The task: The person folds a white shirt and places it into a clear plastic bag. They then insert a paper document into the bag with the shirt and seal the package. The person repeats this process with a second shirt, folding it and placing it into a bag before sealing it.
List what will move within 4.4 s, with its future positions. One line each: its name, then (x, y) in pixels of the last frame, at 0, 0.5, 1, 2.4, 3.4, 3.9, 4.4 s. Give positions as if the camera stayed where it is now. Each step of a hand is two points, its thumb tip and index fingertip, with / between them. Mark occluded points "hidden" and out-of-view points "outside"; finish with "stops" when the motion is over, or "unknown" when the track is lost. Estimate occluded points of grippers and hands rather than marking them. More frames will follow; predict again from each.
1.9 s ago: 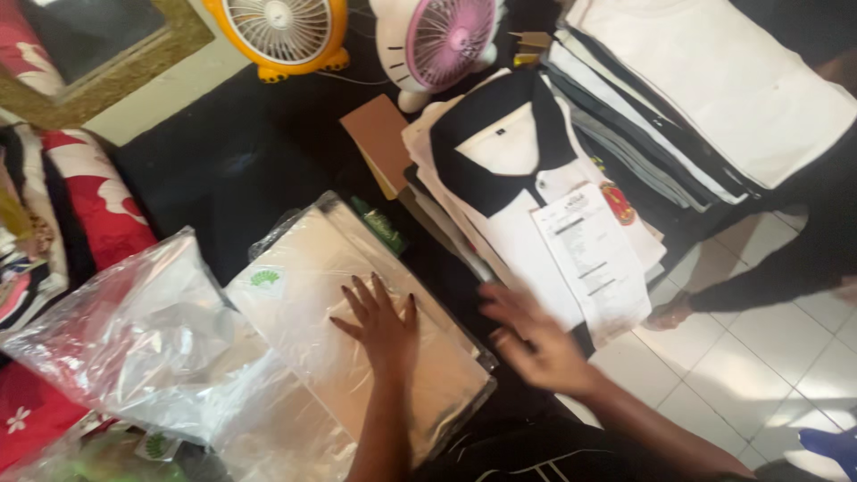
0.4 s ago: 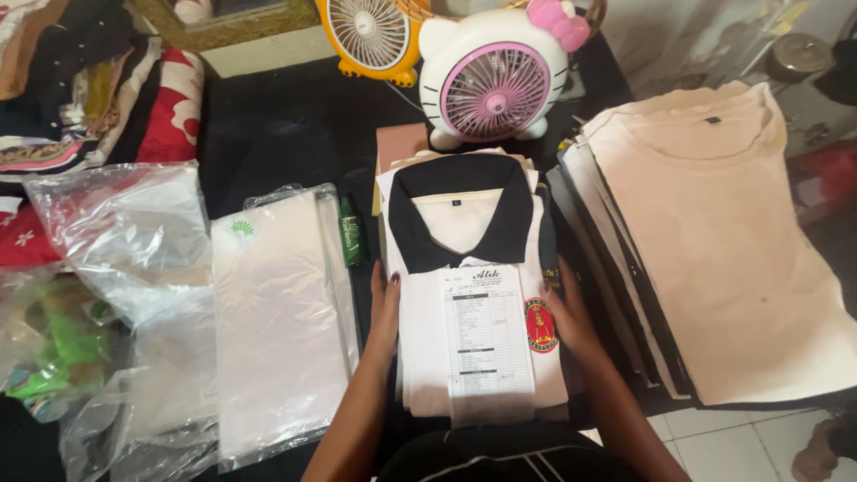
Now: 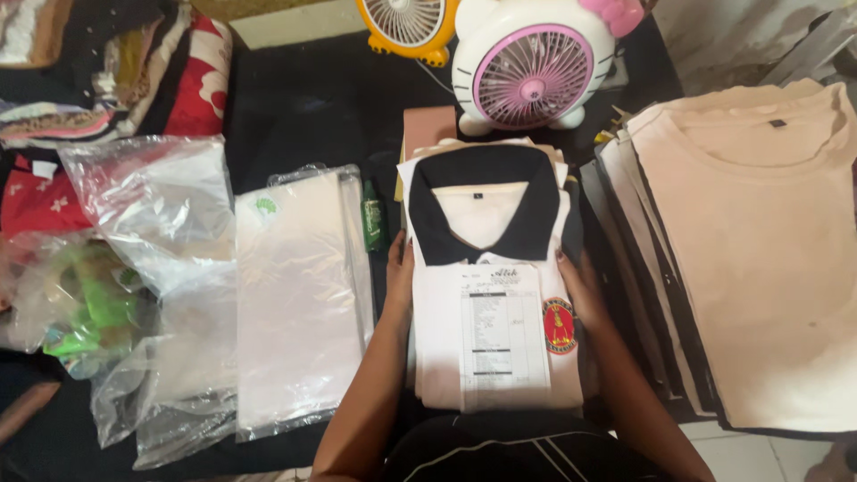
paper receipt: (503, 336) (503, 336) (514, 324) (520, 315) stops
pack of plastic bags with green logo: (297, 303) (297, 303) (297, 303) (297, 303) (328, 332) (354, 392) (377, 421)
left hand: (410, 240)/(404, 231) (415, 264)/(399, 246) (479, 287)/(467, 286) (387, 402)/(342, 344) (343, 467)/(357, 463) (310, 472)/(290, 444) outside/(308, 462)
right hand: (560, 255)/(570, 246) (567, 281)/(576, 257) (540, 269)/(552, 266) (538, 393)/(550, 363) (402, 454)/(411, 414) (415, 456)/(429, 412) outside/(441, 468)

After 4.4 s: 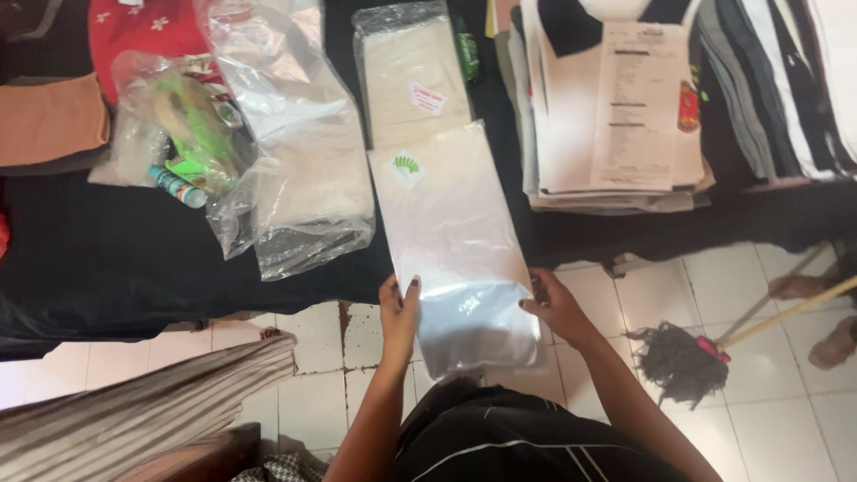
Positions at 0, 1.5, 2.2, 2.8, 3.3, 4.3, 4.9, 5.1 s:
pack of plastic bags with green logo: (455, 248) (413, 105) (405, 112) stops
left hand: (414, 281)/(401, 272) (446, 191)/(427, 146) (450, 186)/(435, 148) (443, 212)/(442, 173) (475, 177)/(487, 150) (463, 167)/(458, 162) (463, 152)/(455, 154) (461, 174)/(456, 158)
right hand: (520, 304)/(524, 273) (457, 204)/(461, 169) (465, 203)/(466, 168) (475, 207)/(480, 176) (476, 205)/(477, 182) (472, 208)/(478, 185) (472, 184)/(474, 186) (478, 185)/(477, 182)

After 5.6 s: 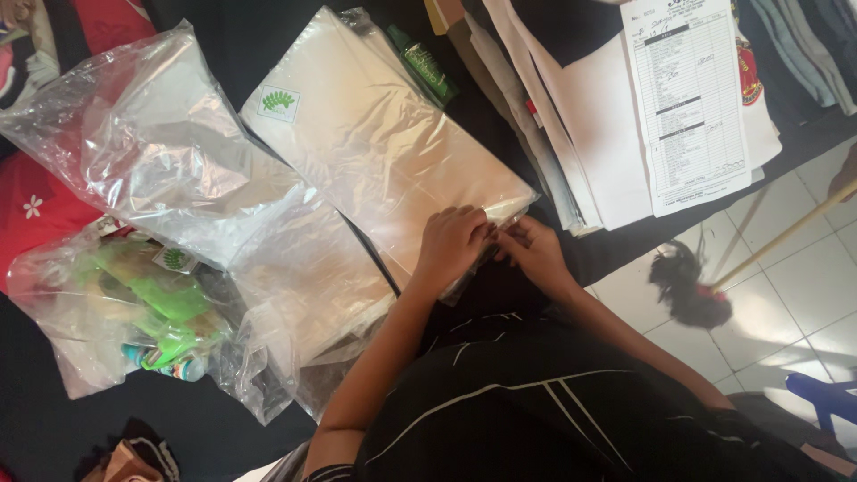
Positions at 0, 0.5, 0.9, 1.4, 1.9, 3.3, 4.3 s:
left hand: (487, 228)/(481, 228) (490, 224)/(483, 231) (490, 225)/(484, 229) (489, 225)/(483, 227) (413, 214)/(410, 223) (475, 281)/(463, 229) (507, 233)/(516, 216)
right hand: (499, 237)/(495, 226) (493, 240)/(492, 230) (493, 238)/(496, 229) (490, 228)/(496, 225) (498, 221)/(504, 208) (485, 273)/(472, 265) (511, 235)/(519, 212)

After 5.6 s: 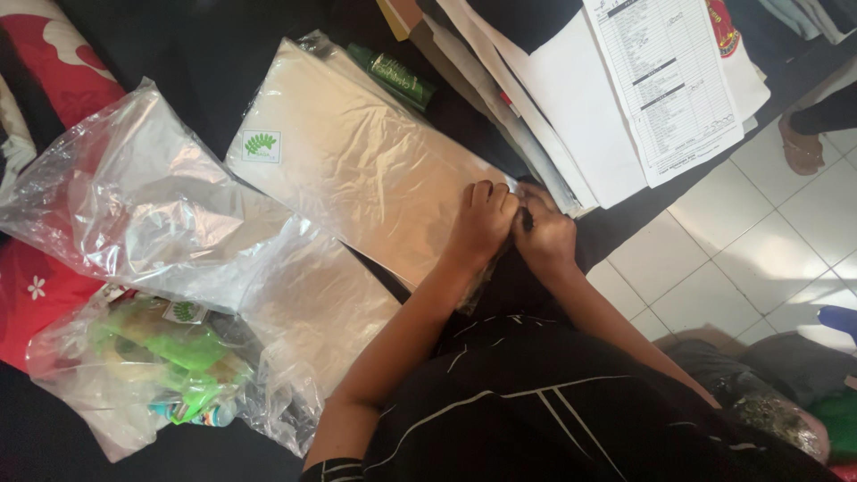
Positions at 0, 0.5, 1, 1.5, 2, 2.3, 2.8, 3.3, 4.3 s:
left hand: (513, 210)/(510, 202) (507, 219)/(508, 204) (510, 207)/(516, 183) (516, 199)/(518, 187) (504, 199)/(508, 186) (484, 236)/(475, 206) (466, 242)/(462, 209) (468, 244)/(460, 207) (462, 244)/(453, 209)
right hand: (520, 209)/(521, 196) (512, 212)/(527, 187) (517, 212)/(523, 190) (524, 214)/(524, 194) (518, 226)/(518, 215) (492, 249)/(493, 233) (486, 240)/(483, 230) (489, 244)/(483, 236) (493, 244)/(480, 243)

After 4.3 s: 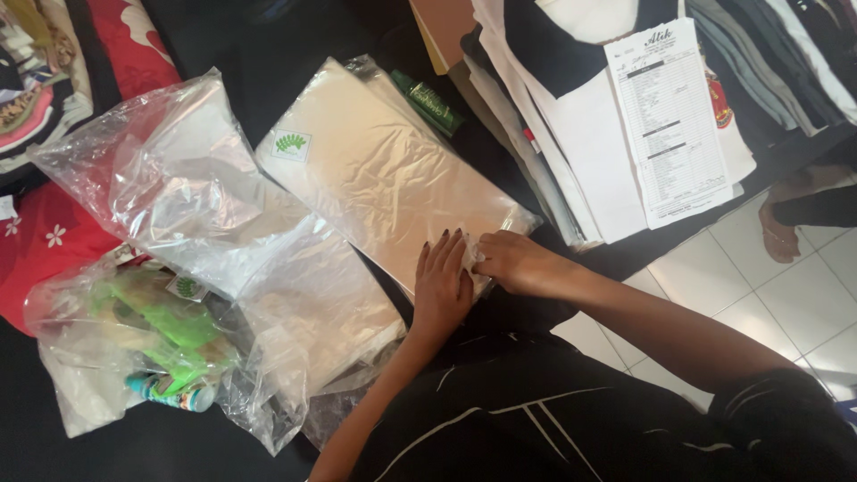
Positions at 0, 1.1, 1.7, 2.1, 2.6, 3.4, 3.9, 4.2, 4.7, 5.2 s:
pack of plastic bags with green logo: (388, 185) (382, 196) (391, 203) (370, 215) (374, 214) (381, 220) (386, 198) (392, 203) (391, 171) (362, 155)
single clear plastic bag: hidden hidden hidden hidden (439, 281) (441, 298) (480, 336) (501, 377) (780, 377) (712, 381)
left hand: (462, 271)/(461, 237) (466, 279)/(455, 244) (440, 275)/(446, 242) (411, 279)/(413, 257) (489, 293)/(482, 284) (479, 278)/(451, 249) (419, 271)/(418, 239) (469, 261)/(443, 230) (450, 234)/(433, 201) (517, 278)/(507, 252)
right hand: (490, 278)/(479, 274) (474, 278)/(475, 277) (474, 286)/(465, 283) (467, 273)/(457, 269) (473, 272)/(468, 272) (485, 343)/(475, 342) (535, 399)/(538, 394) (608, 479)/(621, 477) outside (808, 377)/(796, 379)

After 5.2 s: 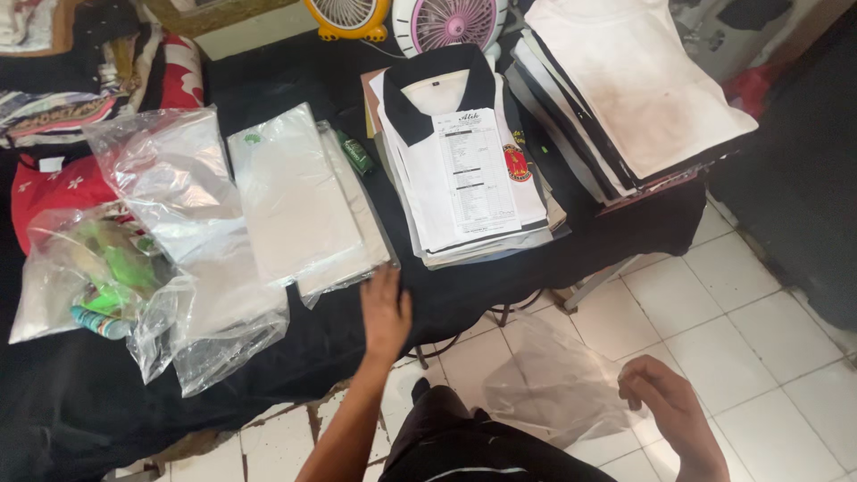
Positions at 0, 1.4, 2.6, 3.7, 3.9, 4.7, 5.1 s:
single clear plastic bag: (560, 386) (495, 312) (525, 349) (675, 416) (702, 399) (854, 313) (815, 248)
left hand: (405, 293)/(395, 269) (406, 260)/(407, 274) (514, 368)/(520, 359) (640, 416)/(631, 418) (681, 417)/(676, 406) (829, 293)/(820, 288) (825, 237)/(825, 245)
right hand: (632, 378)/(625, 382) (657, 307)/(650, 307) (526, 365)/(532, 365) (669, 448)/(673, 448) (699, 417)/(711, 425) outside (854, 248)/(853, 246)

